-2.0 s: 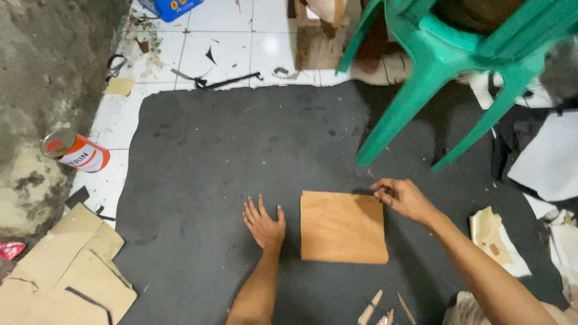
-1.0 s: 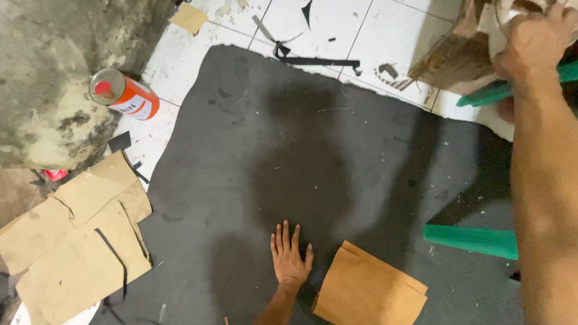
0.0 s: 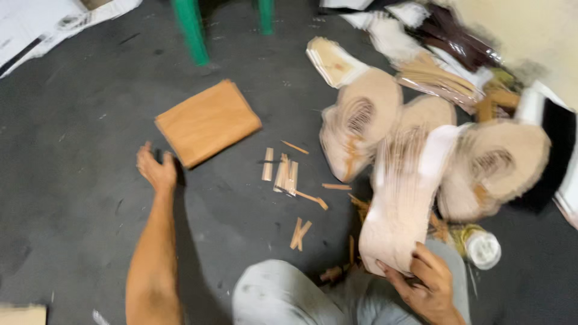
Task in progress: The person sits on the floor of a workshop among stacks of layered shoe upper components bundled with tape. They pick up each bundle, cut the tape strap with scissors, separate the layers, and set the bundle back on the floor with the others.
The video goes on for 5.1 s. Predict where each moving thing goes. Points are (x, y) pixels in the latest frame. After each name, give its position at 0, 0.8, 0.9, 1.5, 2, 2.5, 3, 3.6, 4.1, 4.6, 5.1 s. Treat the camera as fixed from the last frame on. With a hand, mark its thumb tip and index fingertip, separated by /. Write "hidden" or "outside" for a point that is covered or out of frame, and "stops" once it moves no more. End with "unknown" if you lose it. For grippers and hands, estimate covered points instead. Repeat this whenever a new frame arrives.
stack of beige shoe uppers: (404, 199) outside outside (512, 278) (515, 279) (523, 279) (523, 279) (543, 247) (197, 173) (206, 216) (204, 210)
small glue jar with white lid: (477, 246) (477, 246) (477, 246) (477, 246) (477, 246) (465, 239) (454, 236) (477, 247) stops
left hand: (172, 143)/(149, 129) (216, 170)/(215, 160) (232, 176)/(234, 166) (350, 216)/(358, 209) (343, 217)/(350, 212) (355, 225)/(359, 218) (360, 240)/(367, 229) (386, 243)/(389, 232) (172, 215)/(187, 186) (189, 233)/(167, 223) (215, 187)/(210, 189)
right hand: (387, 268)/(399, 265) outside outside (496, 275)/(494, 272) (502, 262)/(512, 253) (442, 239)/(470, 215) (428, 242)/(450, 210) (498, 267)/(514, 274) (387, 255)/(404, 229) (473, 320)/(481, 313) outside

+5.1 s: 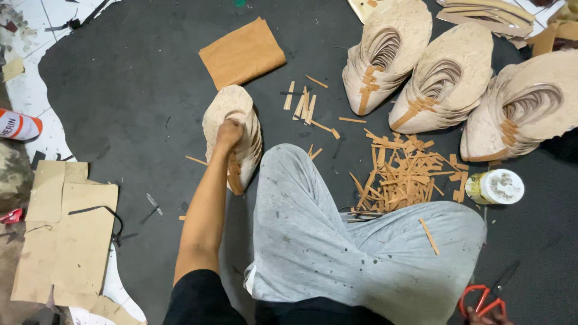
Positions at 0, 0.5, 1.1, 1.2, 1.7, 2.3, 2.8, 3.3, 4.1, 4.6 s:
red-handled scissors: (488, 296) (514, 319) (424, 227) (422, 229) (419, 210) (419, 206) (414, 204) (431, 221) (442, 219) (442, 214)
beige shoe upper with tan strip: hidden (186, 86) (378, 133) (378, 139) (379, 145) (377, 147) (371, 150) (380, 150) (380, 175) (387, 170)
left hand: (246, 122)/(243, 125) (172, 85)/(181, 85) (379, 137)/(374, 108) (379, 144)/(379, 121) (386, 159)/(383, 138) (388, 160)/(382, 139) (385, 159)/(380, 140) (379, 167)/(380, 144) (383, 181)/(393, 160) (384, 184)/(394, 162)
right hand: (475, 297)/(483, 300) (506, 285)/(513, 293) (399, 232)/(415, 233) (398, 232)/(418, 233) (398, 221)/(429, 221) (398, 215)/(428, 215) (400, 216)/(423, 215) (413, 236)/(434, 229) (425, 244)/(453, 214) (421, 241)/(460, 210)

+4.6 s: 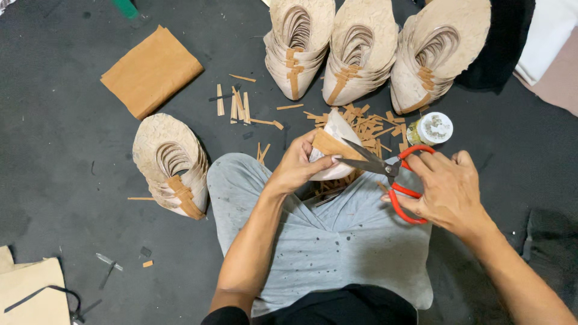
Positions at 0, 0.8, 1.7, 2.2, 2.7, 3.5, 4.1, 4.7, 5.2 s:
red-handled scissors: (394, 172) (392, 174) (393, 178) (397, 181) (393, 179) (385, 175) (403, 122) (400, 153) (408, 172)
beige shoe upper with tan strip: (335, 146) (335, 148) (332, 148) (335, 148) (338, 147) (341, 157) (347, 141) (332, 141) (330, 147)
left hand: (337, 160)/(340, 137) (335, 160)/(339, 136) (333, 157)/(336, 132) (334, 157)/(339, 141) (335, 157)/(341, 144) (348, 166)/(351, 159) (321, 133)/(314, 120) (332, 142)/(327, 137) (327, 143)/(327, 125)
right hand: (384, 202)/(408, 162) (383, 201)/(405, 159) (384, 204)/(410, 173) (392, 207)/(418, 181) (392, 204)/(415, 178) (383, 198)/(407, 172) (378, 147)/(380, 135) (387, 167)/(398, 152) (399, 191)/(423, 183)

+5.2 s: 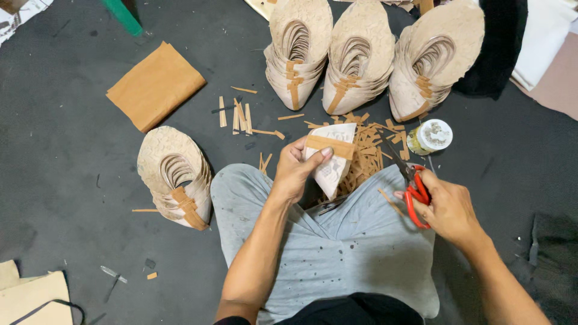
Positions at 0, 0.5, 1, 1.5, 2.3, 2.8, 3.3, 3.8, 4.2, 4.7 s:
red-handled scissors: (409, 179) (406, 181) (401, 181) (404, 182) (401, 183) (396, 180) (394, 178) (386, 182) (376, 188) (371, 188)
beige shoe upper with tan strip: (331, 156) (337, 156) (340, 160) (343, 160) (345, 162) (345, 158) (346, 164) (335, 153) (326, 139) (325, 140)
left hand: (328, 152)/(328, 134) (336, 163)/(335, 143) (341, 166)/(341, 147) (337, 163)/(339, 155) (338, 164)/(345, 157) (341, 164)/(346, 160) (340, 165)/(346, 159) (324, 150)/(330, 137) (324, 151)/(324, 127) (325, 152)/(324, 127)
right hand: (401, 198)/(425, 189) (398, 208)/(423, 171) (395, 205)/(424, 176) (404, 205)/(427, 178) (402, 206)/(425, 180) (393, 204)/(416, 176) (396, 204)/(418, 178) (376, 198)/(387, 187) (359, 208)/(381, 193) (357, 205)/(381, 195)

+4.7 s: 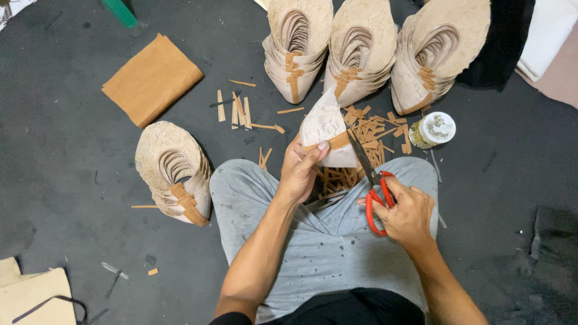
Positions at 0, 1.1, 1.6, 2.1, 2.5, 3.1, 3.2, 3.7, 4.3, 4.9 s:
red-handled scissors: (373, 182) (373, 171) (361, 166) (361, 165) (362, 164) (360, 164) (359, 163) (358, 164) (360, 163) (377, 158)
beige shoe upper with tan strip: (326, 134) (297, 119) (214, 36) (222, 71) (240, 100) stops
beige shoe upper with tan strip: hidden hidden hidden hidden hidden hidden hidden (135, 152) (144, 127) (289, 143)
left hand: (326, 147)/(325, 121) (294, 130)/(292, 120) (228, 86)/(221, 79) (233, 108)/(230, 102) (199, 124)/(193, 119) (191, 177)/(186, 183) (193, 178)/(187, 186) (105, 161)/(111, 164) (107, 123)/(117, 117) (276, 149)/(277, 152)
right hand: (358, 200)/(382, 190) (367, 177)/(358, 171) (357, 169)/(348, 172) (356, 169)/(348, 174) (357, 167)/(349, 171) (354, 167)/(348, 172) (353, 167)/(347, 172) (352, 167)/(346, 172) (353, 167)/(347, 172) (342, 177)/(351, 166)

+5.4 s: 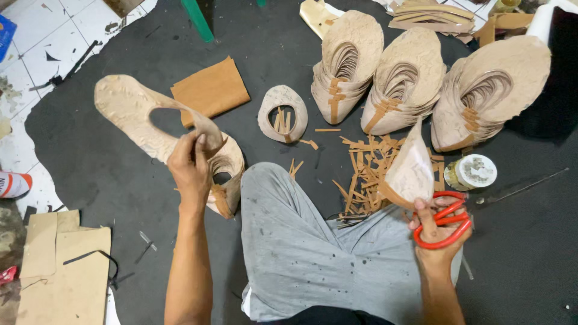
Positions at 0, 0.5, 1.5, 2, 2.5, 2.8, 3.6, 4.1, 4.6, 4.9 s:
red-handled scissors: (465, 209) (457, 198) (461, 198) (459, 197) (471, 198) (474, 187) (419, 212) (413, 200) (410, 198) (422, 203)
beige shoe upper with tan strip: (408, 173) (384, 181) (386, 180) (386, 180) (398, 168) (398, 175) (356, 152) (356, 155) (350, 157) (355, 154)
beige shoe upper with tan strip: (154, 119) (191, 157) stops
left hand: (201, 139)/(199, 135) outside outside (449, 322)/(476, 323) (424, 169)/(416, 174) (411, 191)/(422, 192) (357, 154)/(359, 141) (371, 163)/(370, 149) (370, 162)/(368, 149) (368, 164)/(363, 145)
right hand: (420, 204)/(438, 201) (430, 208)/(433, 200) (442, 210)/(439, 201) (442, 209)/(438, 199) (449, 201)/(450, 193) (431, 195)/(441, 189) (401, 224)/(425, 216) (396, 215)/(429, 201) (394, 213)/(427, 204) (407, 212)/(424, 208)

